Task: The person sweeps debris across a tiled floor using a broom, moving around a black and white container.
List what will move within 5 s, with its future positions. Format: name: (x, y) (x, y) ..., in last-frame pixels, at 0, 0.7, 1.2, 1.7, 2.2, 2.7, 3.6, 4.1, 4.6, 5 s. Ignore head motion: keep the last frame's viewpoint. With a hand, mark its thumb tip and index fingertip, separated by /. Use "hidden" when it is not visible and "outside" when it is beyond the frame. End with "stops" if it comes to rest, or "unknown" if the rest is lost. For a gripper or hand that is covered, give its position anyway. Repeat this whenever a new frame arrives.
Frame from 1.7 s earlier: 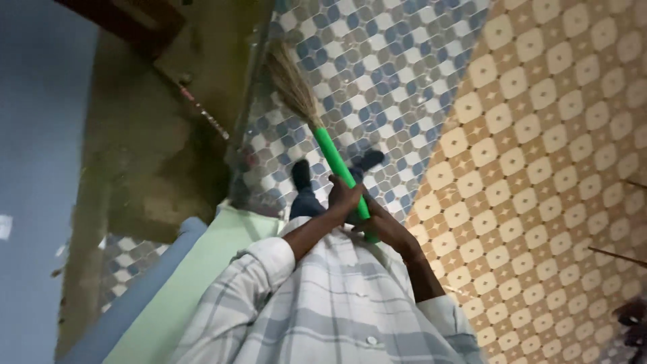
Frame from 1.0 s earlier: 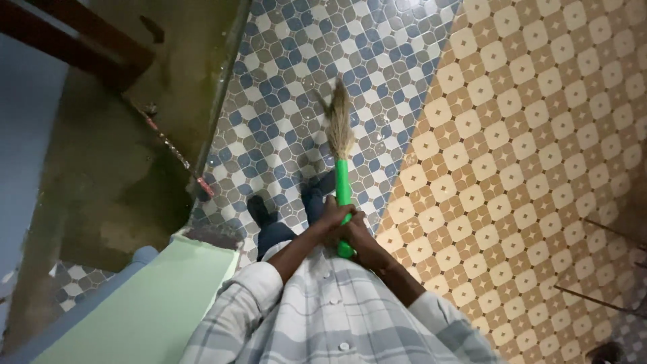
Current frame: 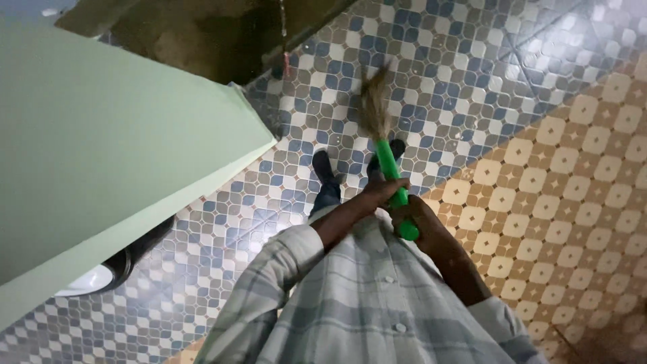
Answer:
grass broom with green handle: (383, 149) (301, 155) (329, 144) (375, 123) (436, 85) (391, 89) (470, 4) (417, 17) (481, 7) outside
left hand: (406, 185)/(399, 186) (338, 165)/(337, 168) (383, 167)/(385, 166) (417, 157)/(416, 145) (463, 134)/(449, 134) (440, 132)/(438, 112) (487, 56)/(465, 57) (457, 69)/(413, 66) (479, 65)/(454, 63) (499, 60)/(458, 52)
right hand: (394, 230)/(396, 218) (342, 191)/(347, 193) (420, 212)/(393, 174) (409, 177)/(409, 164) (465, 174)/(471, 132) (459, 141)/(444, 116) (483, 68)/(474, 65) (474, 62)/(455, 66) (478, 67)/(479, 55) (511, 61)/(500, 48)

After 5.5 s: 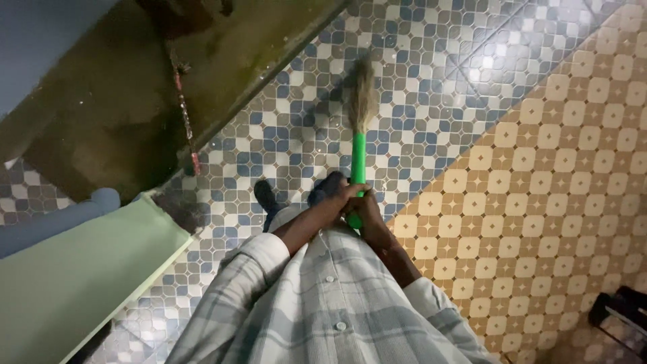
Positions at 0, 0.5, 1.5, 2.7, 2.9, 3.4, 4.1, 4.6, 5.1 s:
grass broom with green handle: (359, 142) (339, 132) (367, 32) (441, 4) (435, 22) (414, 28) (387, 45) (393, 2) (393, 45)
left hand: (366, 191)/(360, 180) (369, 178)/(352, 175) (396, 92)/(379, 79) (447, 72)/(433, 70) (450, 59)/(431, 72) (448, 98)/(428, 93) (408, 89)/(391, 94) (425, 79)/(403, 77) (411, 98)/(407, 110)
right hand: (362, 188)/(345, 197) (366, 196)/(358, 183) (390, 110)/(386, 96) (438, 61)/(435, 56) (437, 62)/(416, 71) (447, 95)/(441, 77) (415, 76)/(403, 80) (419, 82)/(418, 68) (403, 88)/(406, 71)

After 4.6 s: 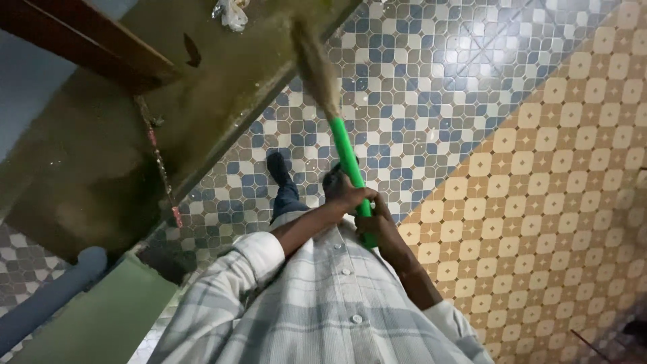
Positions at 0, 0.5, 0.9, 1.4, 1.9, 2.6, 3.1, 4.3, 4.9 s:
grass broom with green handle: (338, 126) (345, 151) (317, 147) (315, 146) (314, 126) (324, 150) (330, 157) (223, 229) (227, 224)
left hand: (372, 194)/(356, 182) (369, 188)/(367, 195) (353, 177)/(347, 180) (346, 175)/(340, 177) (361, 181)/(336, 163) (370, 178)/(363, 182) (366, 171)/(360, 172) (262, 191)/(267, 193) (265, 189)/(267, 186)
right hand: (361, 217)/(362, 197) (348, 218)/(350, 202) (343, 205)/(334, 199) (323, 214)/(325, 197) (349, 194)/(342, 195) (363, 204)/(364, 189) (355, 220)/(354, 202) (266, 247)/(255, 243) (271, 233)/(252, 218)

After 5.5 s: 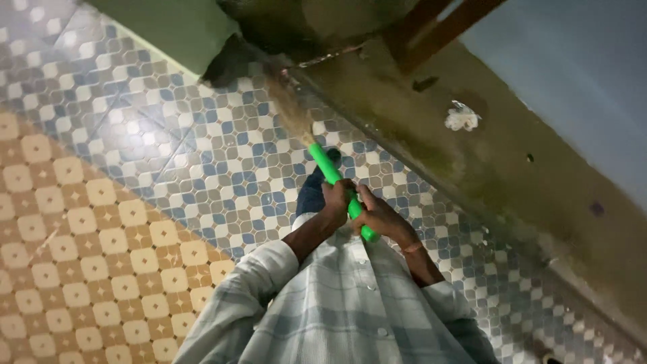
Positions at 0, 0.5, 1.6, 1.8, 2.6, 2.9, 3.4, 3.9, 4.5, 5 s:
grass broom with green handle: (316, 152) (258, 180) (150, 171) (140, 136) (65, 149) (48, 140) outside outside outside outside
left hand: (346, 183)/(343, 184) (301, 182)/(303, 187) (196, 140)/(205, 147) (187, 115)/(196, 119) (95, 115)/(113, 119) (78, 105)/(96, 106) outside/(6, 103) outside outside outside
right hand: (354, 224)/(351, 189) (311, 207)/(306, 192) (187, 166)/(176, 161) (172, 138)/(170, 135) (85, 107)/(73, 110) (52, 107)/(47, 105) outside outside outside outside

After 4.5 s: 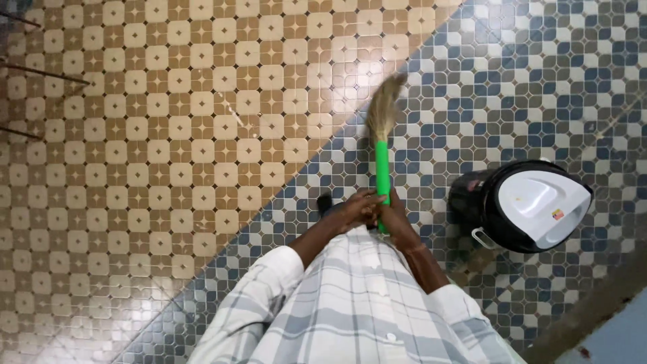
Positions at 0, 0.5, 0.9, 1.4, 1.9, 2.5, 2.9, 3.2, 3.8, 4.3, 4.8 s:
grass broom with green handle: (381, 150) (352, 118) (353, 92) (401, 53) (524, 3) outside outside outside outside outside outside
left hand: (382, 196)/(385, 196) (384, 142)/(382, 151) (378, 101)/(376, 114) (438, 59)/(434, 71) (571, 28)/(549, 42) outside/(644, 17) outside/(599, 16) (621, 15)/(607, 29) outside outside outside
right hand: (377, 206)/(377, 189) (379, 166)/(377, 152) (375, 119)/(373, 117) (419, 88)/(420, 86) (523, 46)/(515, 54) outside outside outside/(634, 2) outside outside outside

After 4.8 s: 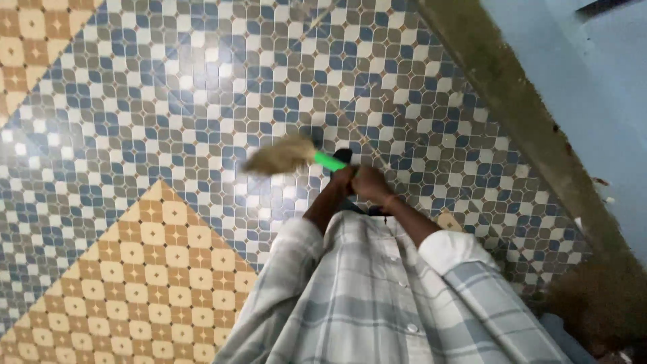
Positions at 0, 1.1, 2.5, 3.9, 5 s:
grass broom with green handle: (319, 158) (297, 130) (373, 149) (404, 154) (453, 147)
left hand: (358, 162)/(364, 167) (339, 161)/(334, 166) (391, 194)/(398, 186) (375, 211)/(402, 198) (437, 221)/(426, 214)
right hand: (353, 180)/(355, 181) (332, 174)/(332, 177) (389, 194)/(394, 194) (399, 213)/(400, 216) (409, 212)/(415, 207)

